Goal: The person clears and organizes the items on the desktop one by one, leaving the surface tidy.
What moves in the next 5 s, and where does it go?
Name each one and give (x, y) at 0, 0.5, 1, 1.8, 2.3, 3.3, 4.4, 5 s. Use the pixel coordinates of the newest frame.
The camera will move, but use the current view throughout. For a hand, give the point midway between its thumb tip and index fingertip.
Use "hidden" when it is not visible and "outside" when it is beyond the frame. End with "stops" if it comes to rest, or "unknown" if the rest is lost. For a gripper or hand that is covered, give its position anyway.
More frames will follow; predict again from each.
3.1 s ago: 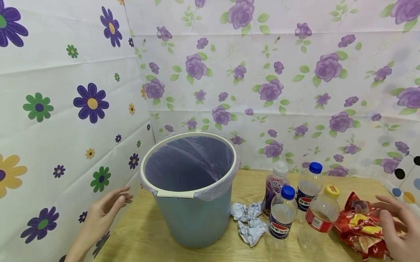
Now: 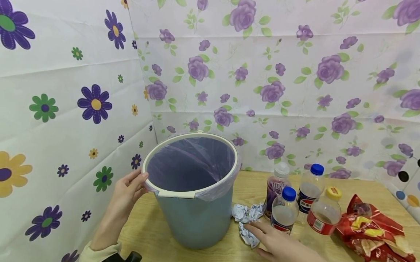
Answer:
crumpled white paper ball: (247, 236) (247, 236) (245, 237) (242, 234) (242, 230) (248, 214) (251, 188) (233, 169)
right hand: (242, 235) (237, 237) (232, 245) (232, 236) (232, 231) (238, 213) (239, 183) (223, 166)

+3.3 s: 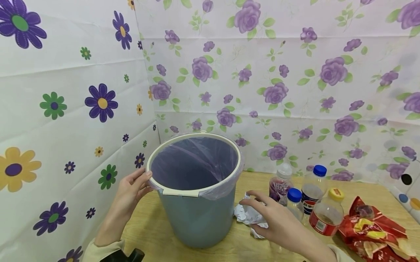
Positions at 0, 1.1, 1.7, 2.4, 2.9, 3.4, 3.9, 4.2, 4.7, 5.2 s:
crumpled white paper ball: (252, 212) (256, 186) (239, 167) (221, 154) hidden hidden hidden hidden hidden hidden
right hand: (241, 213) (243, 183) (227, 165) (211, 157) (216, 160) (238, 164) (245, 178) (243, 192) (241, 220) (245, 231)

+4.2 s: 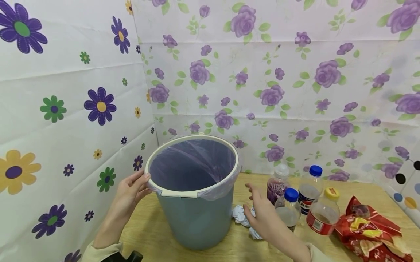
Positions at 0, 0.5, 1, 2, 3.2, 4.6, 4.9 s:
crumpled white paper ball: (255, 233) hidden hidden (246, 243) (248, 219) (248, 188) (246, 181)
right hand: (240, 193) (240, 221) (243, 232) (241, 240) (242, 219) (239, 186) (237, 177)

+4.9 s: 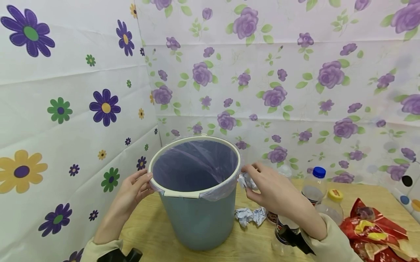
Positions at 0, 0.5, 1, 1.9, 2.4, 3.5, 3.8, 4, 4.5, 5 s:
crumpled white paper ball: (247, 181) (242, 167) (232, 154) hidden hidden hidden hidden hidden hidden hidden
right hand: (240, 178) (234, 163) (226, 151) (212, 145) (238, 155) (240, 199) (238, 212) (237, 213) (238, 219) (239, 217)

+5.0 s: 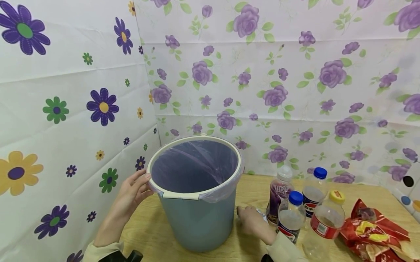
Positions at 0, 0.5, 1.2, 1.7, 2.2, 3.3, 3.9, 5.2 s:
crumpled white paper ball: (239, 214) (244, 207) (247, 197) (251, 190) (254, 182) (247, 159) (229, 148) hidden
right hand: (239, 218) (242, 206) (241, 192) (244, 184) (246, 176) (237, 153) (223, 144) (245, 166)

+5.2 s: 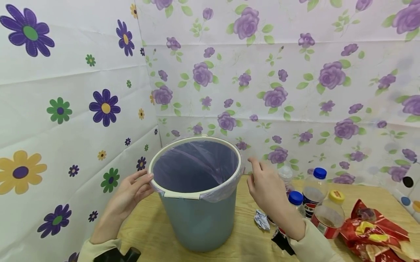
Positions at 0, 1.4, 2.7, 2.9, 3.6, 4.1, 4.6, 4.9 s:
crumpled white paper ball: (262, 220) hidden (246, 204) (246, 201) (247, 191) (249, 179) (250, 164) (242, 158)
right hand: (246, 166) (251, 217) (244, 203) (243, 199) (242, 188) (245, 175) (245, 160) (237, 154)

